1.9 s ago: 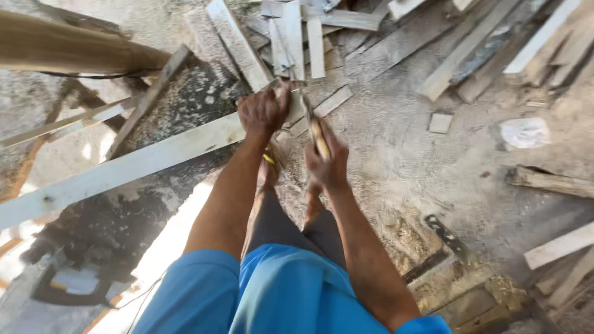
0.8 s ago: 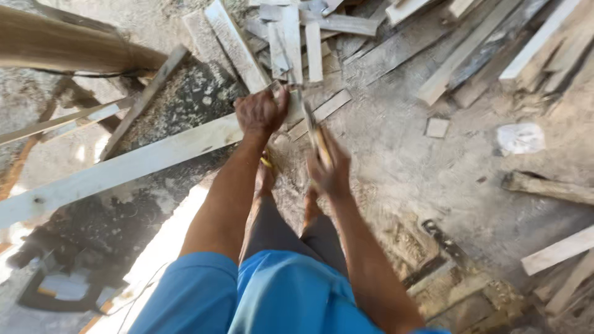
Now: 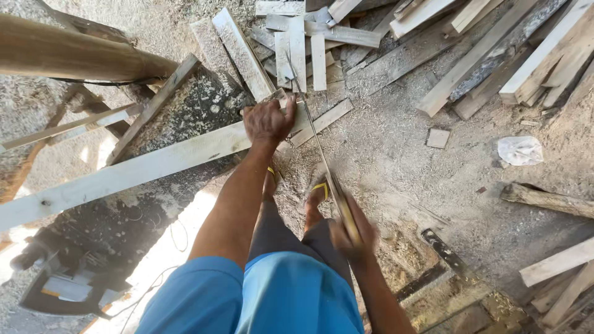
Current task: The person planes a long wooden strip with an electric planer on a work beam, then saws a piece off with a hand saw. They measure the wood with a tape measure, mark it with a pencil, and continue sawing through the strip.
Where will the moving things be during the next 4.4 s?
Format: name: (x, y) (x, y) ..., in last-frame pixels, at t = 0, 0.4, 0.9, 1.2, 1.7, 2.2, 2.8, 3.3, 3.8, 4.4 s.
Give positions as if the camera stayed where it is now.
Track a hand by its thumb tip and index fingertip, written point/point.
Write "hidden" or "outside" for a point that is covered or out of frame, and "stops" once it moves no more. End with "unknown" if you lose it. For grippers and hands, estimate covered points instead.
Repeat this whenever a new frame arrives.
hand saw with wooden handle: (322, 153) (335, 189) (327, 169) (297, 80) (300, 86) (303, 99) (300, 89) (304, 100) (308, 113) (297, 85)
right hand: (331, 205)/(341, 177) (346, 246)/(353, 221) (341, 222)/(350, 190) (305, 133)/(314, 106) (309, 136)/(318, 106) (311, 145)/(314, 117) (307, 138)/(316, 108) (310, 147)/(318, 118) (316, 162)/(320, 139) (303, 134)/(313, 106)

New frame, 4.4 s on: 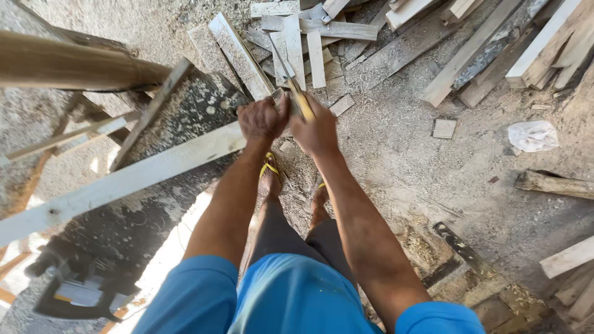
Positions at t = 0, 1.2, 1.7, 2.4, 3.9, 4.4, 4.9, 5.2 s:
hand saw with wooden handle: (291, 79) (309, 122) (304, 112) (330, 177) (317, 146) (308, 123) (305, 113) (321, 159)
right hand: (300, 129)/(308, 99) (314, 176)/(323, 141) (308, 146)/(316, 122) (346, 232)/(354, 199) (333, 205)/(342, 174) (324, 181)/(323, 154) (310, 153)/(319, 127) (343, 207)/(346, 176)

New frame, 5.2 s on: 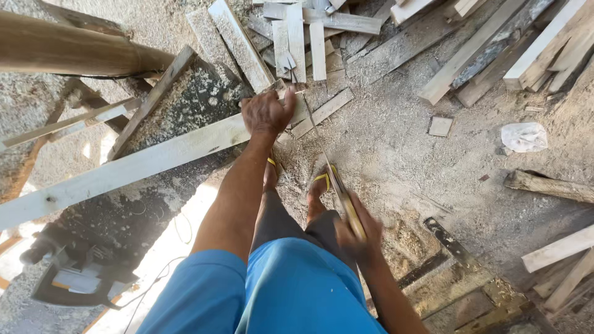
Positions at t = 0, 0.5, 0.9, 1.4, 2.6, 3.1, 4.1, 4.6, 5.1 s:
hand saw with wooden handle: (324, 156) (332, 173) (325, 156) (321, 142) (330, 168) (318, 139) (343, 158) (110, 219) (3, 172)
long pale wooden strip: (148, 161) (146, 161) (147, 160) (150, 158) (150, 158) (153, 155) (162, 135) (76, 155) (76, 155)
left hand: (295, 87)/(280, 109) (293, 88)/(278, 104) (295, 87)/(278, 98) (293, 90)/(279, 98) (291, 91)/(278, 107) (293, 88)/(277, 109) (279, 94)/(270, 91) (178, 193)/(177, 185) (45, 164)/(36, 159)
right hand: (343, 203)/(348, 173) (345, 222)/(354, 193) (342, 218)/(348, 186) (332, 198)/(341, 171) (348, 227)/(354, 198) (332, 186)/(338, 160) (363, 211)/(370, 186) (238, 253)/(199, 230) (141, 180)/(128, 147)

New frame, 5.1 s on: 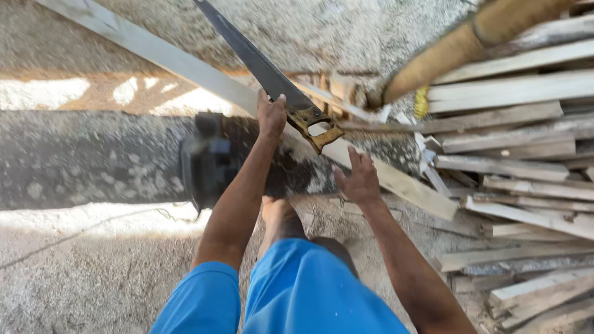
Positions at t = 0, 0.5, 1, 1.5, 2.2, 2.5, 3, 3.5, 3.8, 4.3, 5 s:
hand saw with wooden handle: (269, 79) (259, 40) (269, 39) stops
long pale wooden strip: (237, 93) (250, 121) (272, 122) (286, 118) (254, 108) (180, 109) (175, 135) (243, 175) (301, 222) (332, 266) (336, 193)
black electric planer: (209, 162) (209, 162) (209, 159) (187, 161) outside stops
left hand: (285, 98)/(274, 86) (276, 56)/(267, 49) (228, 128)/(207, 117) (180, 155)/(165, 147) (111, 118)/(84, 117) (183, 122)/(192, 123) (238, 213)/(227, 189) (246, 277)/(233, 222) (253, 301)/(215, 263) (269, 284)/(273, 259) (291, 197)/(308, 171)
right hand: (335, 167)/(352, 145) (309, 160)/(325, 133) (272, 141)/(282, 108) (252, 137)/(258, 96) (258, 138)/(273, 113) (213, 177)/(230, 157) (245, 245)/(262, 220) (227, 255)/(262, 233) (239, 297)/(266, 267) (389, 275)/(397, 255) (398, 193)/(392, 199)

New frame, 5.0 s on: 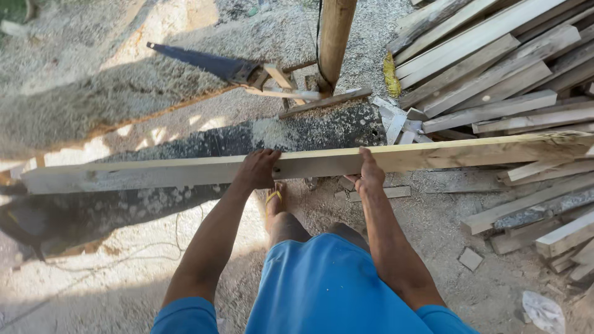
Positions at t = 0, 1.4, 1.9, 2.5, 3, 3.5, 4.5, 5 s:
long pale wooden strip: (306, 164) (470, 262) stops
black, orange and teal tape measure: hidden outside outside outside outside outside (292, 231) (243, 196)
yellow pencil: hidden hidden outside outside outside outside (296, 200) (194, 153)
left hand: (271, 180)/(278, 154) outside outside outside outside outside (289, 210)/(292, 225) (224, 180)/(240, 183)
right hand: (360, 148)/(364, 159) outside outside outside outside outside (284, 199)/(292, 199) (189, 160)/(194, 149)

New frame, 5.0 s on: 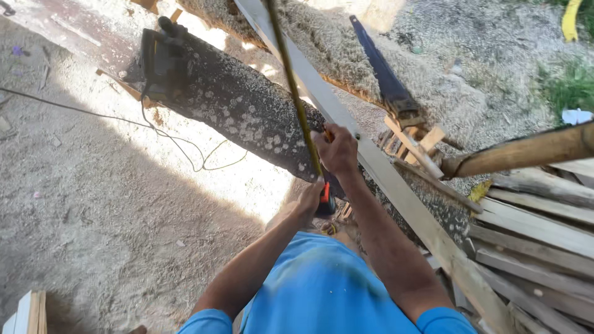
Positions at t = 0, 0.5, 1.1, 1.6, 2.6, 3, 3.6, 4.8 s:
long pale wooden strip: (371, 158) (359, 143) (362, 150) (393, 186) (423, 228) stops
black, orange and teal tape measure: (325, 199) (310, 102) (318, 100) (378, 172) (495, 319) outside (496, 332) (454, 300)
yellow pencil: (328, 135) (377, 161) (373, 160) (429, 211) (516, 293) (512, 302) (509, 302) outside
left hand: (319, 171)/(325, 184) (307, 88)/(314, 100) (309, 86)/(318, 96) (365, 152)/(381, 170) (478, 288)/(503, 310) (488, 301)/(508, 325) (485, 306)/(502, 325) (443, 272)/(440, 281)
right hand: (317, 136)/(327, 130) (367, 161)/(371, 161) (362, 159)/(367, 163) (440, 201)/(420, 200) (500, 287)/(500, 281) (493, 300)/(493, 295) (492, 297)/(492, 293) (527, 332)/(509, 324)

